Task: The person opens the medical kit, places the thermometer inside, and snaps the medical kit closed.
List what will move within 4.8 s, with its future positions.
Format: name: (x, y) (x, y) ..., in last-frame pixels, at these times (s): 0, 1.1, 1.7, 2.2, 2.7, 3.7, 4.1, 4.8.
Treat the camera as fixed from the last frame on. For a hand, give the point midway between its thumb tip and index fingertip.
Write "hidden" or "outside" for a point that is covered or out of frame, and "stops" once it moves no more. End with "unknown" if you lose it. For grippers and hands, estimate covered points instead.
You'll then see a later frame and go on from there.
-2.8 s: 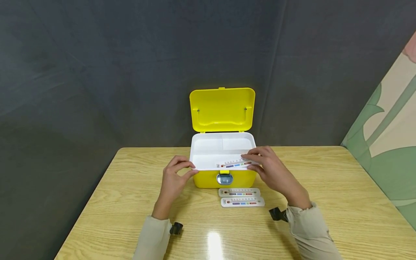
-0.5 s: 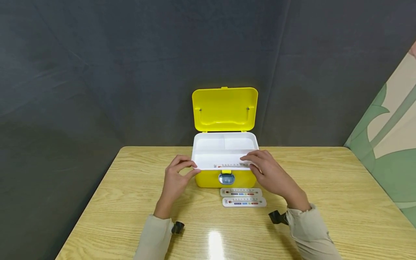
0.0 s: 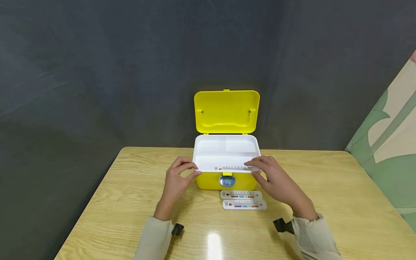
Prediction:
right hand: (254, 170) (257, 178) (255, 186) (252, 208) (254, 213) stops

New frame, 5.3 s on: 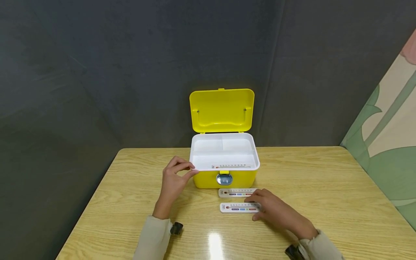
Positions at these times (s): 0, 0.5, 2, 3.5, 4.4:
white thermometer: (241, 207) (241, 208) (242, 200) (243, 186) (240, 169)
right hand: (253, 211) (252, 209) (253, 199) (256, 185) (251, 169)

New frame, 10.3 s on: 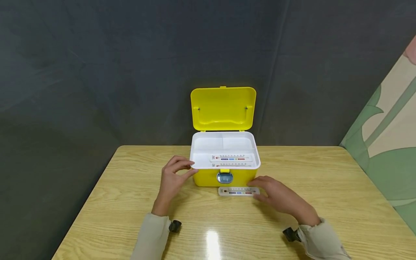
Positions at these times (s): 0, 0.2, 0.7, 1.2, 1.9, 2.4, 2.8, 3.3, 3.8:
white thermometer: (239, 191) (239, 192) (239, 192) (239, 195) (237, 198) stops
right hand: (256, 193) (256, 196) (255, 198) (253, 198) (248, 198) (248, 200) stops

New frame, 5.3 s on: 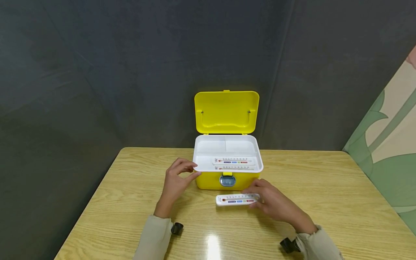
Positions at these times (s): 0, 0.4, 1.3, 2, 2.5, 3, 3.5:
white thermometer: (238, 199) (238, 199) (235, 201) (234, 202) (235, 197) (237, 193) (237, 189)
right hand: (250, 202) (250, 201) (247, 203) (245, 203) (247, 200) (250, 196) (251, 191)

